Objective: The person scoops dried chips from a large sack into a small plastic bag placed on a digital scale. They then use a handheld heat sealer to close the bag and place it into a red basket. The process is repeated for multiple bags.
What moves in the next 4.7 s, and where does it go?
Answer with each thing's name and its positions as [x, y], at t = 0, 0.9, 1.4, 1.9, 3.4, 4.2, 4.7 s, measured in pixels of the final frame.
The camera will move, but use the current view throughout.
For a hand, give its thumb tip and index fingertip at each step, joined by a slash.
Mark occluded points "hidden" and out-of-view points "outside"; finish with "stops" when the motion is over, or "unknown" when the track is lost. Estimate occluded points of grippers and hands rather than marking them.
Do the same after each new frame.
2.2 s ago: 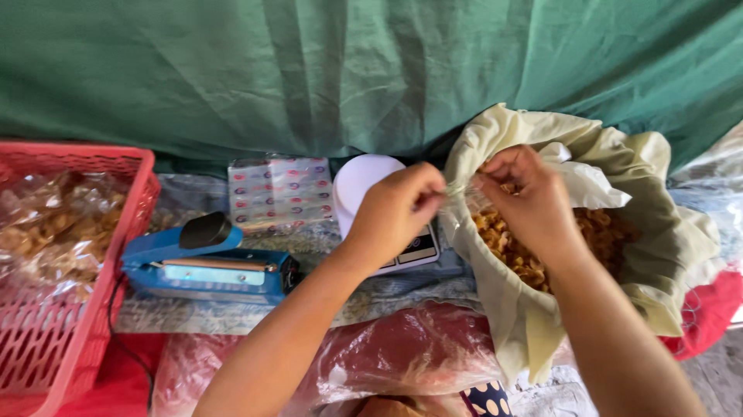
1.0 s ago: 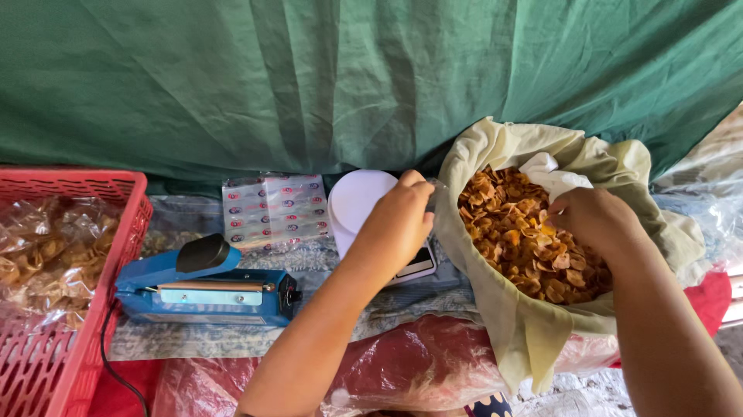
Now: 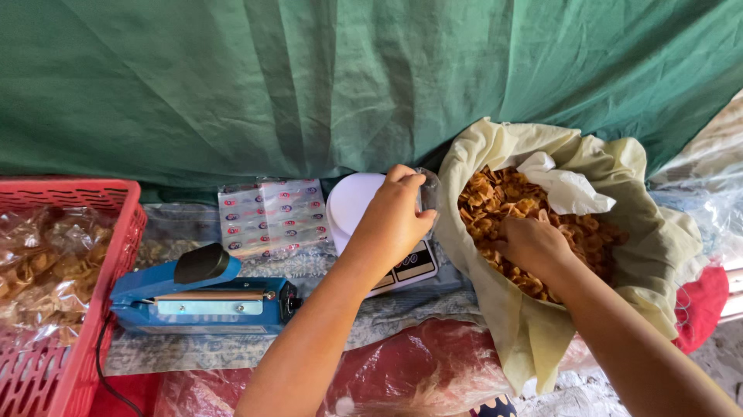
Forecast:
left hand: [433, 215]/[425, 179] [414, 194]/[415, 181] [419, 199]/[422, 160] [416, 204]/[419, 166] [429, 213]/[428, 178] [420, 209]/[416, 174] [413, 202]/[409, 169]
right hand: [487, 245]/[505, 240] [442, 176]/[444, 173] [531, 224]/[527, 211] [545, 214]/[535, 204] [454, 194]/[455, 182] [519, 197]/[522, 193] [469, 180]/[473, 171]

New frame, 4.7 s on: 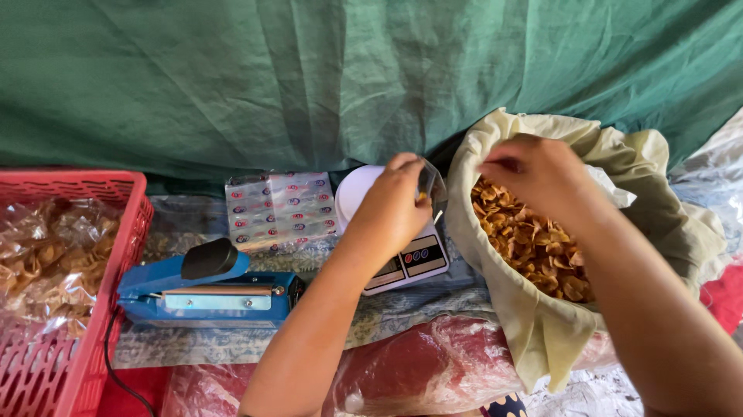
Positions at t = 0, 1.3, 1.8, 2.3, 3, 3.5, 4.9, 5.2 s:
right hand: [484, 174]/[489, 165] [520, 188]/[522, 184] [449, 190]/[447, 182] [530, 198]/[530, 194] [481, 160]/[478, 153] [544, 194]/[548, 189] [494, 204]/[489, 189] [532, 174]/[525, 165]

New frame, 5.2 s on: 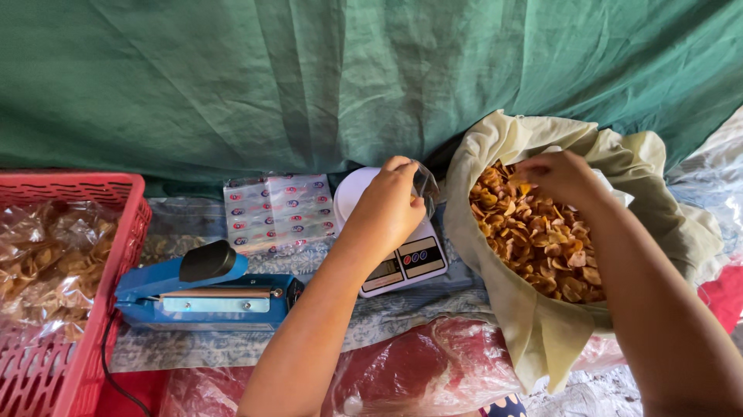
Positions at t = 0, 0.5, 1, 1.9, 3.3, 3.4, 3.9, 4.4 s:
left hand: [416, 199]/[415, 168] [417, 201]/[417, 170] [418, 202]/[420, 173] [421, 210]/[423, 182] [417, 203]/[416, 172] [416, 202]/[416, 171] [419, 208]/[421, 176] [415, 203]/[415, 174]
right hand: [528, 175]/[520, 167] [488, 197]/[496, 192] [442, 184]/[445, 174] [456, 183]/[452, 178] [484, 185]/[486, 182] [493, 205]/[494, 194] [458, 178]/[458, 168] [478, 217]/[470, 204]

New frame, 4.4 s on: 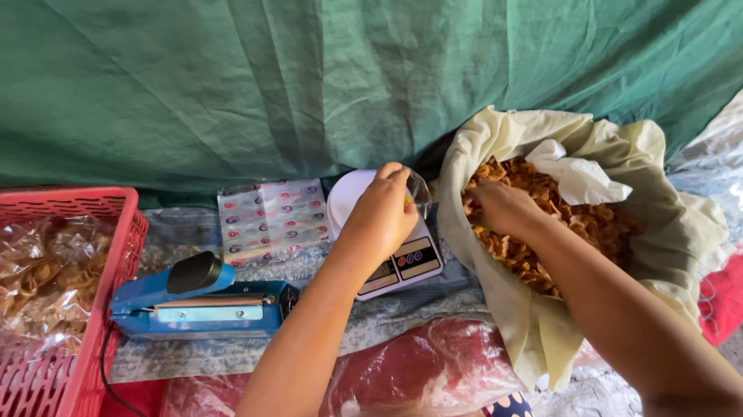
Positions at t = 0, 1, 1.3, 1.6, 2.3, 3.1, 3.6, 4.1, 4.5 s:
right hand: [474, 216]/[466, 203] [490, 214]/[484, 204] [493, 186]/[487, 178] [439, 184]/[433, 173] [518, 220]/[510, 204] [514, 208]/[503, 196] [492, 189]/[485, 179] [499, 195]/[509, 192] [517, 188]/[521, 188]

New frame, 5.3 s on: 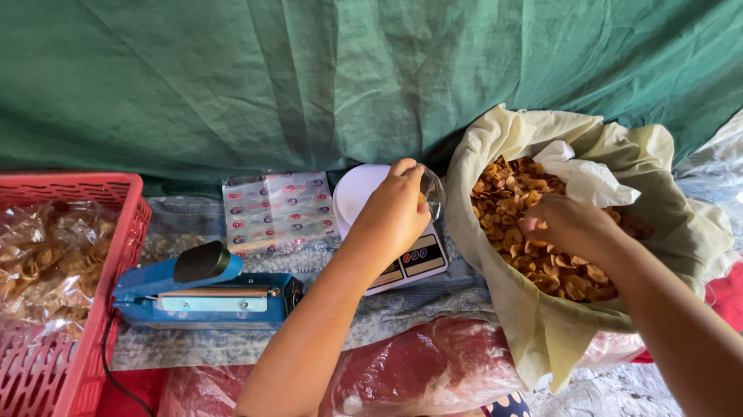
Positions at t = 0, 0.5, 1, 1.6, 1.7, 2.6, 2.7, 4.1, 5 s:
golden dried chip: hidden hidden hidden [509, 225] [501, 205] [415, 186] [417, 188] hidden hidden
right hand: [530, 235]/[527, 226] [527, 218]/[532, 213] [448, 181]/[452, 168] [518, 221]/[520, 216] [514, 207]/[518, 200] [494, 207]/[495, 199] [502, 247]/[495, 228] [519, 223]/[521, 217] [505, 212]/[502, 208]

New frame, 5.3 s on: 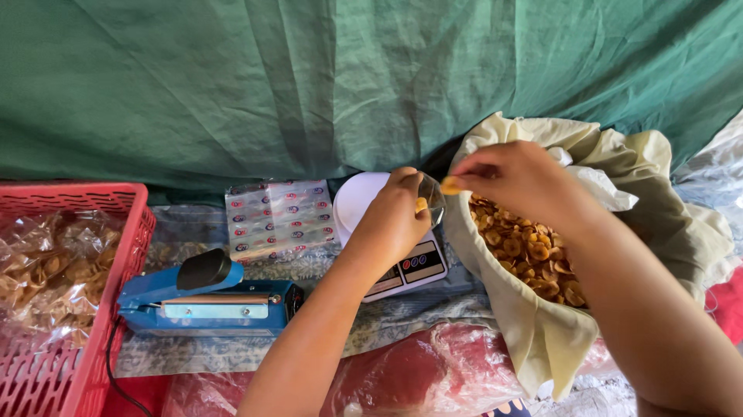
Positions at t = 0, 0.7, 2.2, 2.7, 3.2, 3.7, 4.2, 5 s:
golden dried chip: hidden hidden hidden hidden hidden hidden [488, 171] [556, 142]
right hand: [462, 185]/[459, 174] [525, 250]/[509, 231] [501, 220]/[504, 214] [452, 177]/[454, 168] [481, 211]/[488, 199] [495, 196]/[480, 186] [500, 175]/[496, 170] [562, 145]/[549, 139]

